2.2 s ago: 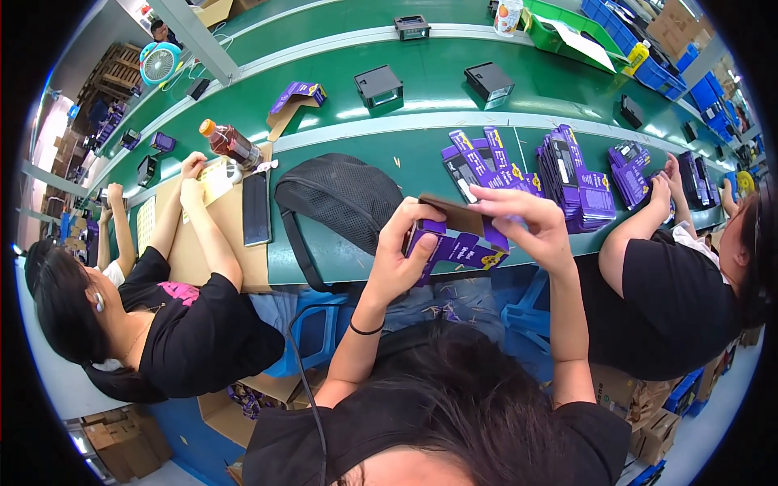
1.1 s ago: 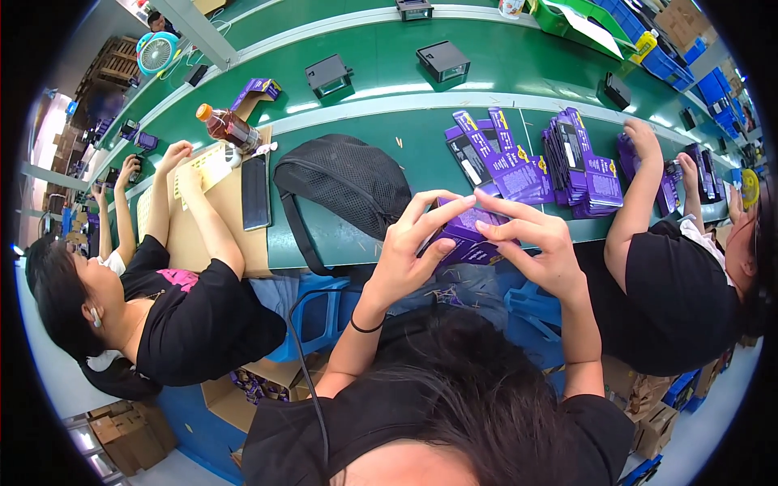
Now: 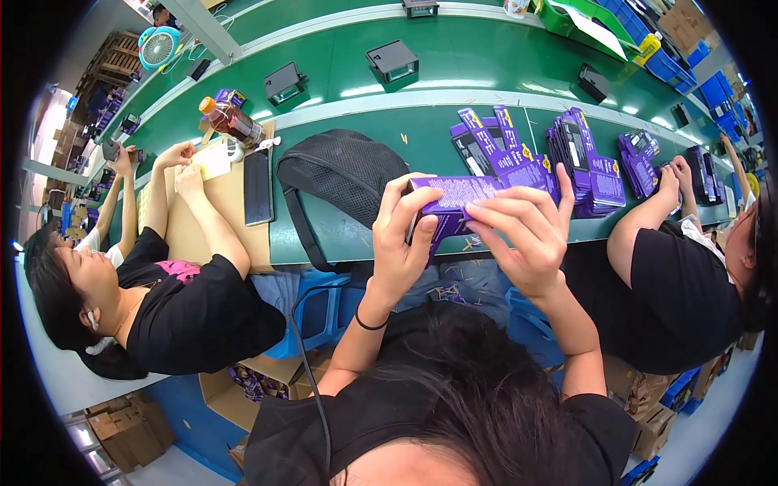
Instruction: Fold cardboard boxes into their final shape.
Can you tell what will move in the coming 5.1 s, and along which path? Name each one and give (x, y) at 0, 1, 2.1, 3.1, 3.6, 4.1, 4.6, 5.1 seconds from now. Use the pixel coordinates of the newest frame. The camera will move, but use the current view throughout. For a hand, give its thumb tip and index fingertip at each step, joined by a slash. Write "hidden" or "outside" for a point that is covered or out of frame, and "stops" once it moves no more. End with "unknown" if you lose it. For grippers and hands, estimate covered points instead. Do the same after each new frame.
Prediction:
purple cardboard box: (455, 204) (230, 90) stops
purple cardboard box: (520, 160) (520, 160) (462, 172) (484, 191) (480, 218) (481, 222) (477, 226) (472, 207)
left hand: (442, 219)/(443, 196) (381, 194)/(349, 160) (413, 200)/(451, 168) (462, 220)/(450, 177) (457, 218)/(448, 186) (460, 239)/(449, 182) (451, 223)/(470, 204) (448, 220)/(457, 198)
right hand: (475, 227)/(472, 212) (488, 94)/(504, 76) (473, 192)/(477, 165) (496, 230)/(499, 178) (515, 240)/(498, 201) (518, 222)/(500, 187) (501, 250)/(483, 224) (489, 230)/(486, 206)

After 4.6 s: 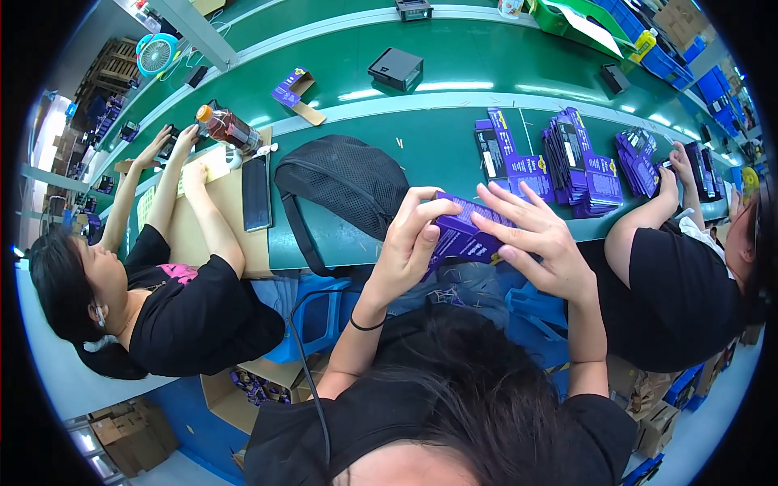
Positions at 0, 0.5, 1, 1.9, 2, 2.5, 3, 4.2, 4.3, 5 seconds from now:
purple cardboard box: (466, 231) (459, 213) (466, 214) (235, 100) stops
purple cardboard box: (520, 164) (520, 164) (520, 164) (504, 155) (499, 158) (478, 192) (452, 187) (468, 211) (467, 214) (469, 238)
left hand: (442, 227)/(462, 208) (440, 225)/(448, 203) (454, 237)/(461, 212) (383, 210)/(354, 173) (400, 207)/(372, 164) (459, 181)/(491, 150) (429, 232)/(446, 195) (435, 209)/(434, 193) (433, 208)/(432, 193) (449, 221)/(436, 185)
right hand: (494, 253)/(475, 227) (481, 233)/(477, 210) (489, 238)/(485, 225) (485, 182)/(500, 142) (484, 180)/(498, 140) (477, 182)/(469, 146) (467, 206)/(469, 177) (499, 226)/(487, 186) (496, 224)/(484, 186) (501, 228)/(478, 194)

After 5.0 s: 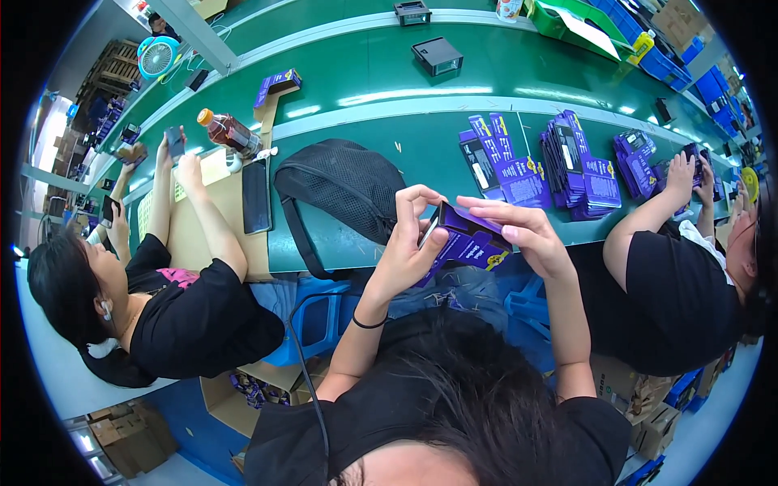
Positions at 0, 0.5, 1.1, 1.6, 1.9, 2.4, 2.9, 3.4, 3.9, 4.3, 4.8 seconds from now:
purple cardboard box: (466, 241) (466, 244) (458, 248) (461, 245) (459, 239) (454, 235) (455, 224) (452, 220) (404, 48) stops
purple cardboard box: (517, 173) (517, 173) (517, 173) (517, 173) (517, 173) (517, 173) (517, 173) (517, 173) (517, 173) (497, 164) (466, 188)
left hand: (446, 224)/(434, 188) (454, 239)/(458, 195) (434, 219)/(454, 217) (436, 218)/(450, 217) (435, 223)/(448, 221) (436, 220)/(447, 220) (448, 227)/(449, 215) (457, 233)/(454, 209) (374, 200)/(339, 167) (430, 205)/(417, 155) (453, 231)/(465, 191)
right hand: (498, 230)/(475, 197) (494, 246)/(471, 217) (484, 240)/(470, 229) (491, 236)/(480, 226) (499, 243)/(489, 235) (485, 257)/(484, 241) (477, 245)/(474, 232) (466, 227)/(460, 204) (478, 167)/(497, 125) (490, 187)/(493, 150) (506, 195)/(494, 154)

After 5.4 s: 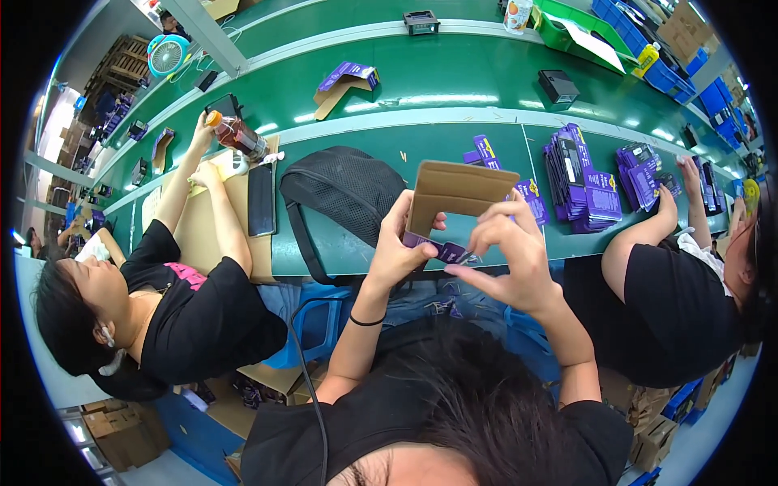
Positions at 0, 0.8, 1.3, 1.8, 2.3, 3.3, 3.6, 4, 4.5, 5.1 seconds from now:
purple cardboard box: (459, 213) (460, 238) (455, 263) (454, 262) (459, 266) (458, 260) (446, 253) (445, 252) (436, 247) (367, 85)
purple cardboard box: (501, 173) (501, 173) (501, 173) (501, 173) (501, 173) (501, 173) (501, 173) (501, 173) (501, 173) (485, 183)
left hand: (447, 258)/(434, 194) (445, 245)/(447, 228) (447, 241)/(449, 231) (437, 249)/(449, 215) (449, 249)/(463, 221) (444, 236)/(458, 233) (440, 237)/(449, 231) (448, 248)/(452, 235) (446, 245)/(449, 233) (377, 219)/(327, 185)
right hand: (459, 253)/(472, 216) (502, 227)/(501, 185) (492, 253)/(467, 216) (494, 252)/(472, 222) (493, 252)/(475, 234) (485, 262)/(475, 226) (468, 253)/(464, 234) (473, 257)/(472, 250) (456, 248)/(453, 237) (478, 209)/(490, 155)

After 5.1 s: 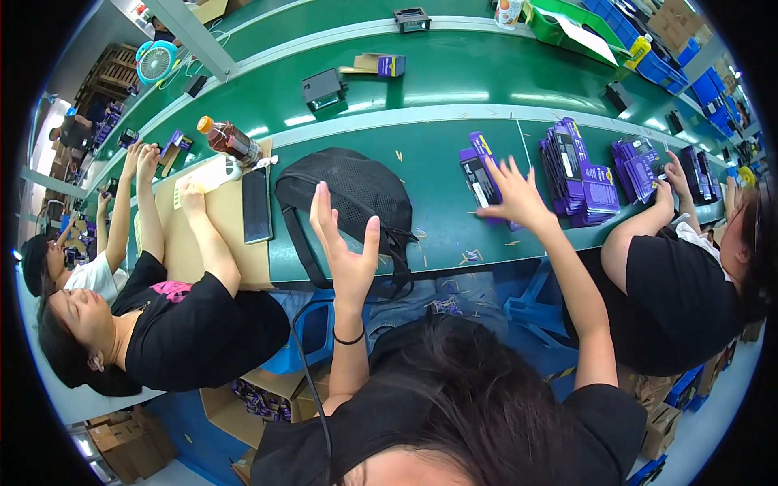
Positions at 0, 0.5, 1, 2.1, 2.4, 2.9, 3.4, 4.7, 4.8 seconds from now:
purple cardboard box: (489, 180) (489, 199) (486, 207) (495, 221) (495, 244) (492, 252) (488, 259) (481, 244) (483, 247)
left hand: (380, 219)/(328, 183) (468, 193)/(502, 164) (455, 227)/(469, 206) (456, 233)/(455, 205) (458, 235)/(455, 211) (452, 247)/(442, 202) (452, 245)/(466, 222) (463, 252)/(462, 228) (462, 254)/(461, 229)
right hand: (480, 207)/(491, 152) (490, 233)/(495, 180) (490, 227)/(494, 196) (503, 239)/(499, 197) (510, 249)/(502, 229) (508, 245)/(496, 231) (502, 260)/(491, 244) (501, 254)/(496, 247) (501, 255)/(495, 251)

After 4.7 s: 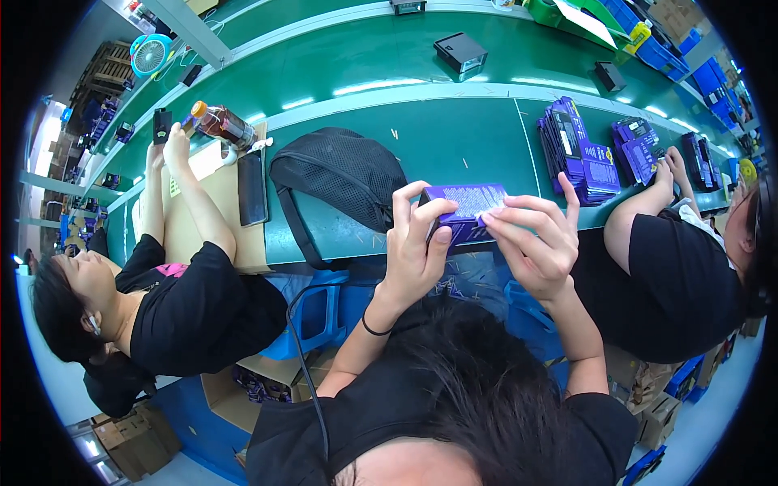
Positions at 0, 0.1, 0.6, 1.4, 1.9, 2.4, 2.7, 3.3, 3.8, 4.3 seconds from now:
purple cardboard box: (463, 210) (465, 214) (466, 223) (465, 32) (449, 24) stops
stack of flat purple boxes: (577, 154) (577, 154) (577, 154) (577, 154) (577, 154) (569, 158) (513, 142) (483, 137) (502, 151) (502, 151)
purple cardboard box: hidden hidden hidden hidden hidden hidden hidden (480, 128) (515, 119) (445, 152)
left hand: (453, 227)/(452, 202) (452, 228)/(451, 204) (452, 235)/(458, 213) (405, 182)/(373, 143) (526, 151)/(513, 153) (550, 153)/(536, 149) (486, 136)/(484, 135) (459, 139)/(439, 119) (483, 141)/(476, 82) (423, 182)/(446, 159)
right hand: (493, 228)/(487, 221) (493, 230)/(486, 225) (481, 238)/(475, 214) (486, 44)/(482, 53) (599, 131)/(604, 144) (573, 146)/(581, 157) (519, 127)/(535, 138) (491, 168)/(504, 122) (546, 157)/(544, 135) (481, 157)/(478, 122)

